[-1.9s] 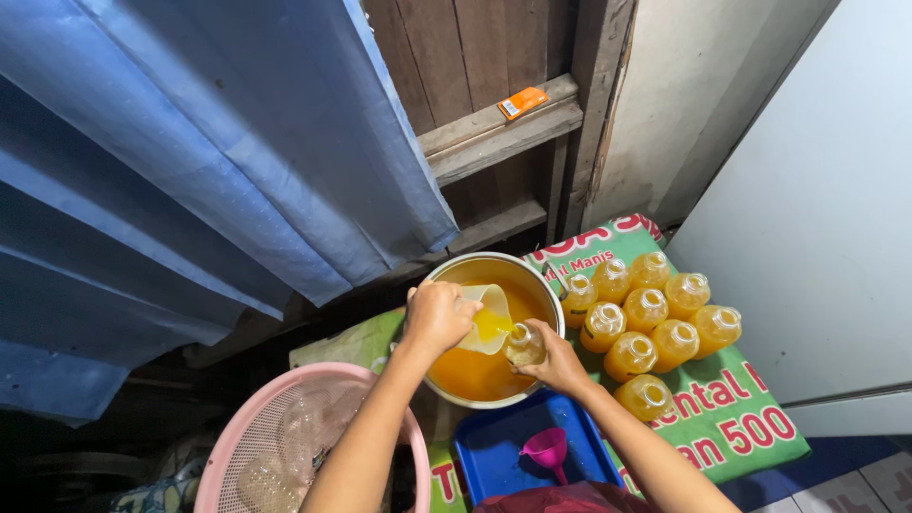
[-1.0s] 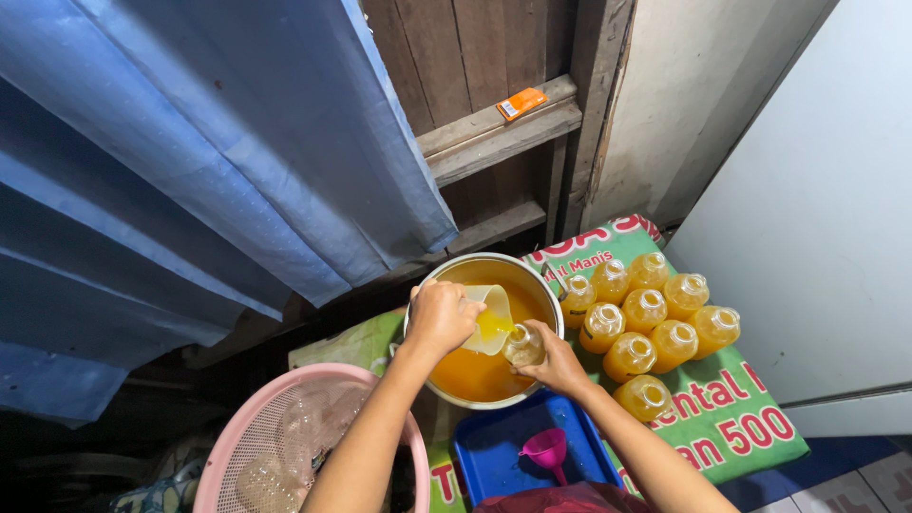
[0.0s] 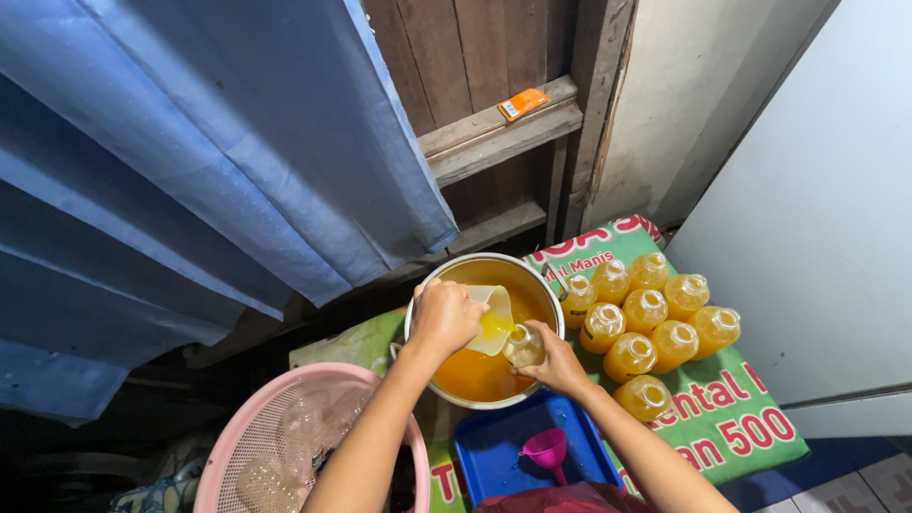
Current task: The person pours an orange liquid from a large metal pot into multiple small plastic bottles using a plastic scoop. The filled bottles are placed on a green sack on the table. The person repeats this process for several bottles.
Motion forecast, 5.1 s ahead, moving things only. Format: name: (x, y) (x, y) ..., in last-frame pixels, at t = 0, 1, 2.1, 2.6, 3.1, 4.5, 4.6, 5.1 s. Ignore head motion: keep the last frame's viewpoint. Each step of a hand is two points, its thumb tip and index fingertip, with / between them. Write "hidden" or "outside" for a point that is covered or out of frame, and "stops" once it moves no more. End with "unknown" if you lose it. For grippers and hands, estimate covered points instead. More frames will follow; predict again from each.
translucent plastic measuring scoop: (489, 318) (492, 322) (493, 322) (494, 322) (495, 318) (475, 296) (475, 296) (470, 316)
left hand: (486, 307)/(468, 306) (489, 310)/(473, 313) (492, 312)/(476, 313) (495, 313)/(479, 313) (500, 315)/(485, 313) (512, 329)/(509, 324) (516, 324)/(508, 321) (453, 313)/(442, 323)

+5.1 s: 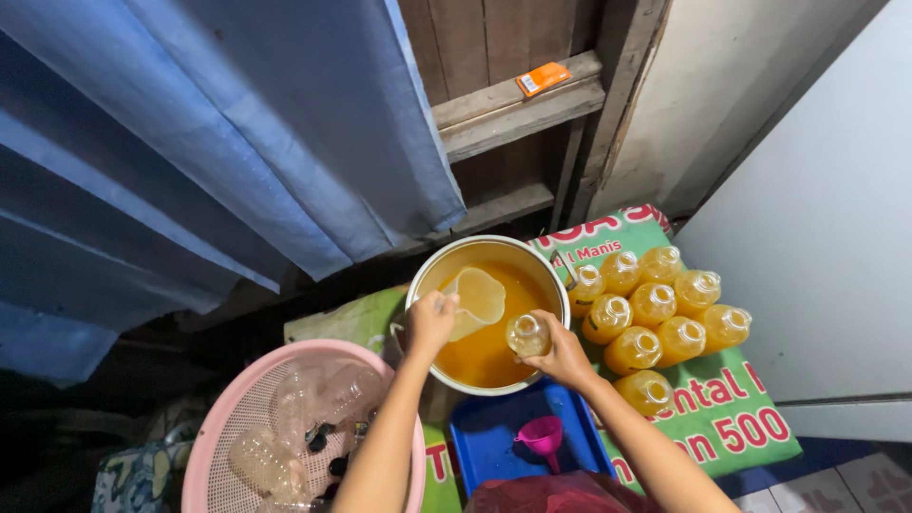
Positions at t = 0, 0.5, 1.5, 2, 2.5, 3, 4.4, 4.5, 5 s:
translucent plastic measuring scoop: (475, 299) (465, 314) (462, 321) (478, 318) (490, 318) (499, 318) stops
left hand: (458, 295)/(446, 305) (482, 341)/(481, 340) (441, 311)/(429, 317) (464, 301)/(449, 303) (478, 301)/(460, 303) (490, 304)/(473, 305) (496, 301)/(479, 303) stops

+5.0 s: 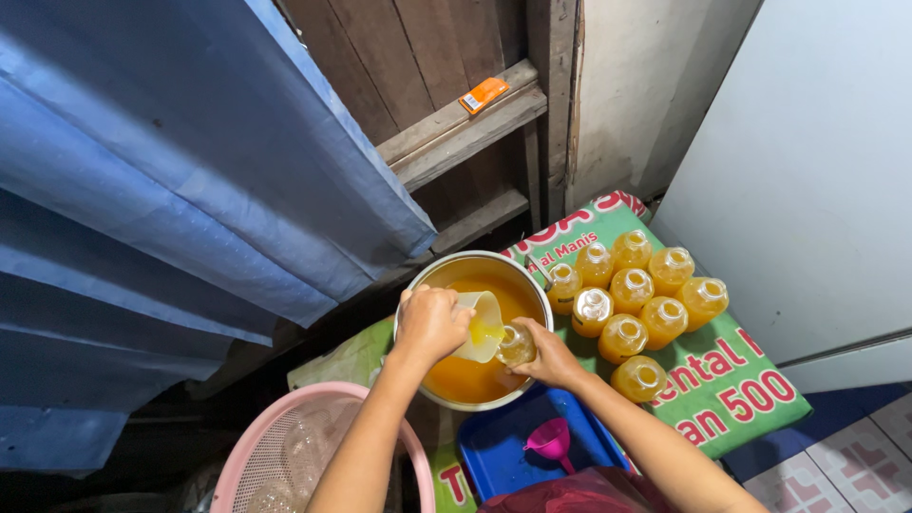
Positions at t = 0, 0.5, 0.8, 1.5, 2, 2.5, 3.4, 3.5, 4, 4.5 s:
translucent plastic measuring scoop: (480, 325) (481, 325) (482, 325) (484, 324) (485, 324) (488, 321) (479, 308) (474, 304) (464, 302) (452, 311)
left hand: (470, 312)/(454, 315) (472, 311)/(458, 312) (474, 312)/(459, 312) (478, 312)/(463, 312) (481, 312)/(465, 313) (485, 313)/(470, 312) (496, 317)/(484, 319) (497, 320)/(487, 320) (509, 333)/(501, 331) (436, 310)/(426, 322)

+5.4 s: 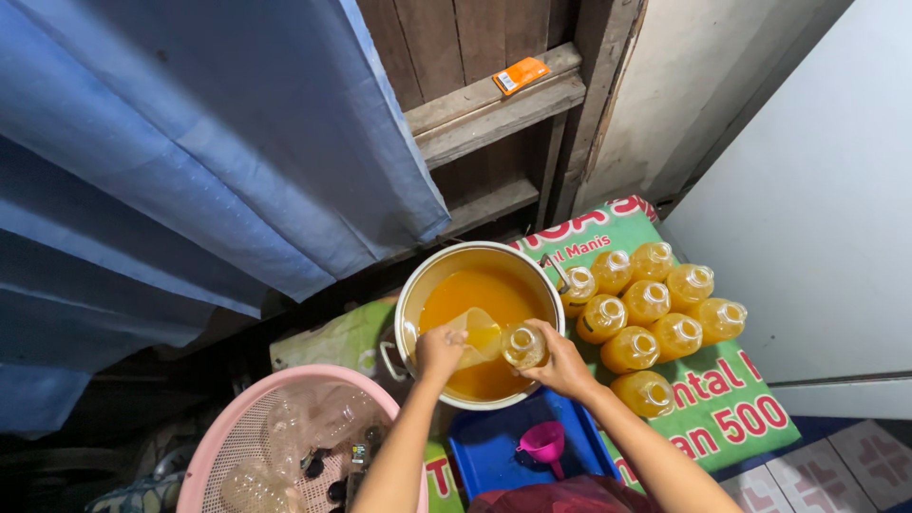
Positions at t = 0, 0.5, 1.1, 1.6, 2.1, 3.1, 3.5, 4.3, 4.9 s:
translucent plastic measuring scoop: (473, 338) (457, 328) (484, 331) (487, 329) (490, 329) (493, 327) stops
left hand: (464, 333)/(453, 339) (435, 314)/(423, 319) (471, 316)/(456, 319) (480, 316)/(464, 321) (485, 316)/(470, 320) (488, 315)/(474, 315) (491, 315)/(476, 316) (495, 314)/(482, 314) (497, 314)/(483, 312)

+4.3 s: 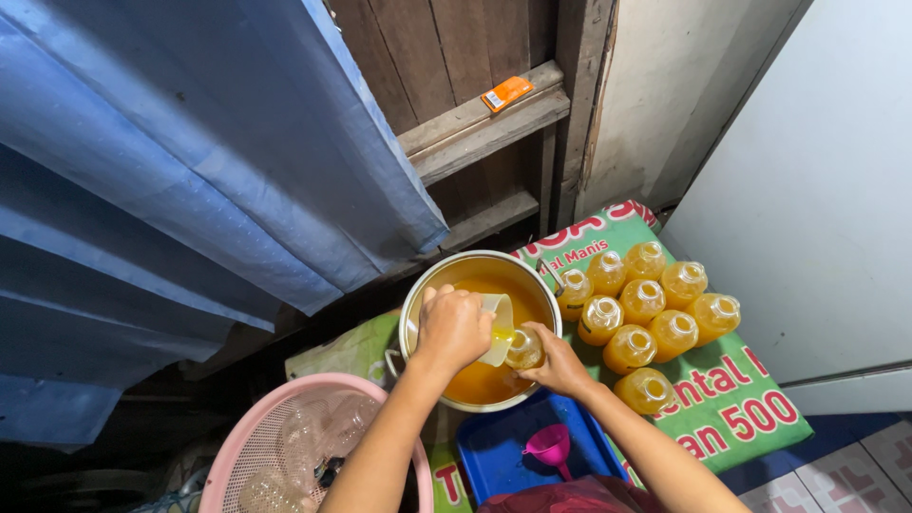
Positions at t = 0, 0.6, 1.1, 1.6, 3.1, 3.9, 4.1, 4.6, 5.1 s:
translucent plastic measuring scoop: (494, 326) (495, 327) (494, 325) (491, 327) (511, 342) (604, 362) (601, 368) (594, 368) (587, 360)
small clear plastic bottle: (523, 349) (522, 348) (523, 346) (524, 348) (642, 383) (717, 367) (697, 366) (685, 366) (685, 371)
left hand: (491, 315)/(479, 315) (493, 315)/(480, 314) (493, 314)/(480, 315) (482, 317)/(469, 320) (476, 367)/(484, 377) (563, 379)/(570, 392) (563, 383)/(567, 399) (558, 381)/(564, 394) (547, 382)/(559, 391)
right hand: (515, 376)/(524, 324) (515, 375)/(524, 324) (514, 374)/(524, 324) (515, 375)/(523, 323) (629, 405)/(655, 347) (693, 378)/(738, 345) (678, 380)/(713, 346) (667, 379)/(697, 347) (714, 372)/(728, 356)

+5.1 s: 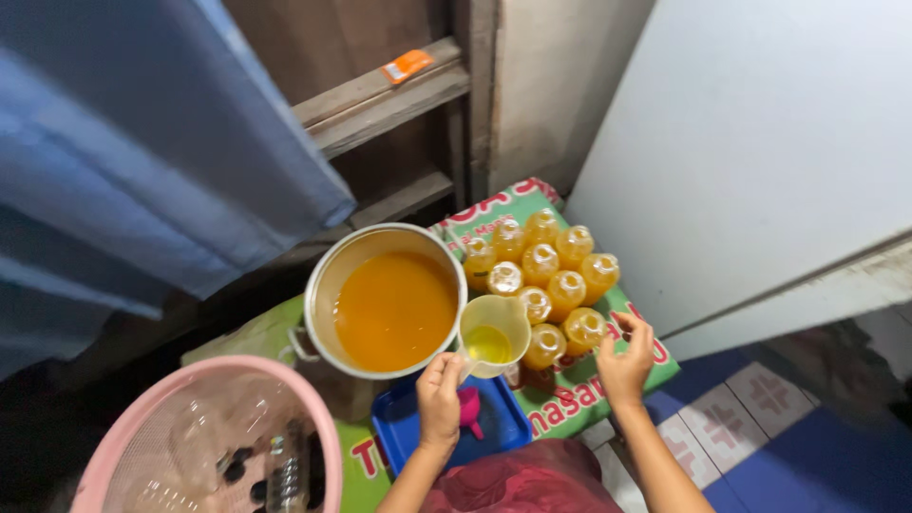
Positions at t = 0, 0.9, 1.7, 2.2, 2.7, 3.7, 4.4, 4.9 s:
translucent plastic measuring scoop: (493, 333) (374, 323) (406, 311) (406, 310) (412, 309) (366, 312) (373, 318) (377, 312)
small clear plastic bottle: (194, 445) (194, 445) (194, 445) (184, 510) (189, 512) (382, 325) (426, 306) (446, 305)
left hand: (456, 358)/(468, 366) (375, 377)/(364, 378) (312, 463)/(262, 452) (218, 467)/(157, 482) (222, 486)/(180, 483) (341, 394)/(367, 349) (383, 363)/(392, 338) (379, 337)/(364, 324)
right hand: (608, 334)/(618, 318) (400, 366)/(394, 360) (410, 349)/(410, 350) (410, 352)/(410, 354) (414, 351)/(414, 351) (405, 348)/(409, 340) (415, 322)/(424, 301) (420, 324)/(449, 281)

